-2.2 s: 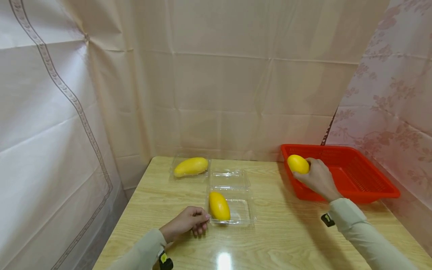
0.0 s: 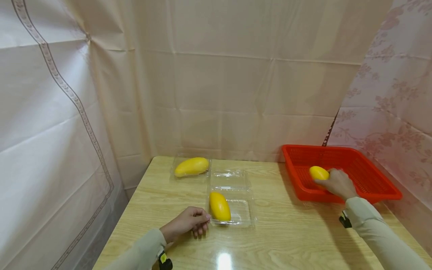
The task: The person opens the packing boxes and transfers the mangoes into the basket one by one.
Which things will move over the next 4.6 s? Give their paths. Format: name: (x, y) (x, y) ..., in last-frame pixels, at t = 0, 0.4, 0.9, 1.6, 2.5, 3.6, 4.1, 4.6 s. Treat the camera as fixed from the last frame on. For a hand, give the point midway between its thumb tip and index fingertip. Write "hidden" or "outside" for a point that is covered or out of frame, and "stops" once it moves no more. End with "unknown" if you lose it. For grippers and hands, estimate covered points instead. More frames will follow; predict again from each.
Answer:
yellow mango: (320, 174) (321, 176) (322, 177) (323, 179) (323, 181) (327, 184) stops
right hand: (321, 182) (322, 184) (323, 185) (326, 185) (325, 187) (318, 174) (304, 169) (287, 170)

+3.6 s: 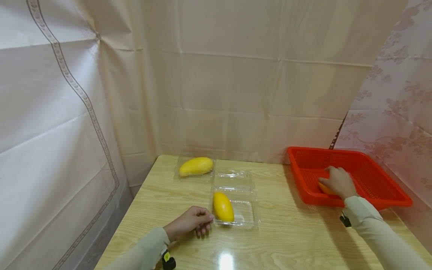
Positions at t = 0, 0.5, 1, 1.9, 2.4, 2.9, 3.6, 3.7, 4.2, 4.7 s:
right hand: (324, 177) (309, 171) (292, 173) (266, 180) (252, 188) (240, 196) (229, 204) stops

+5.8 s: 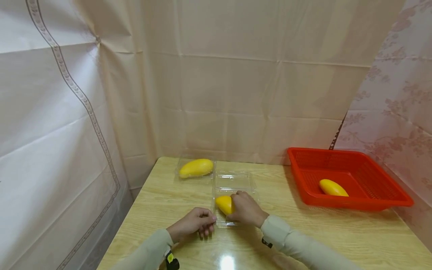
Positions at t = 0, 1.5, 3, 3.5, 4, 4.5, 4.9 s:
yellow mango: (226, 205) (233, 198) (246, 187) (253, 184) (258, 180) (262, 178) (267, 174)
right hand: (230, 212) (237, 201) (249, 189) (255, 187) (261, 184) (265, 180) (268, 177)

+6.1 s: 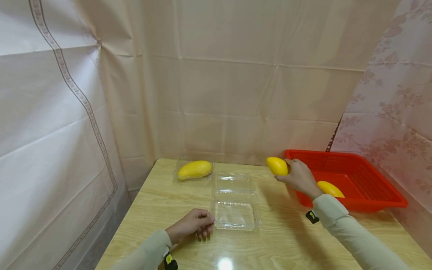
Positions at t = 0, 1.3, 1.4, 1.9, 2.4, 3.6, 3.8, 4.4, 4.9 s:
yellow mango: (277, 167) (297, 162) (297, 162) (303, 161) (309, 164) (310, 173) (310, 175) (308, 177) (309, 180)
right hand: (279, 171) (296, 166) (297, 166) (303, 166) (308, 170) (311, 180) (311, 182) (311, 186) (311, 188)

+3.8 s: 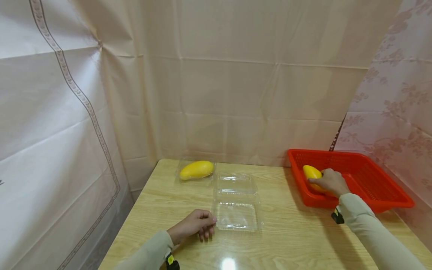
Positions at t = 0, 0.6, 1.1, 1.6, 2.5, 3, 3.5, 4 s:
yellow mango: (313, 175) (311, 177) (312, 180) (312, 185) (315, 187) stops
right hand: (314, 182) (314, 186) (314, 188) (314, 187) (309, 178) (299, 175) (286, 176) (275, 183)

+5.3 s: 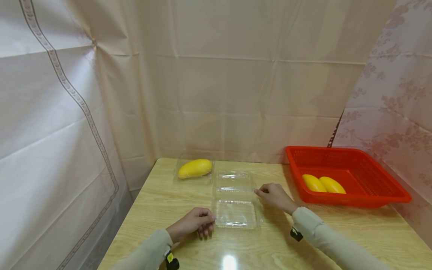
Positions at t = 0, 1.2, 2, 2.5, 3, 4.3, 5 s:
left hand: (215, 221) (215, 221) (216, 221) (216, 221) (216, 221) (217, 220) (223, 216)

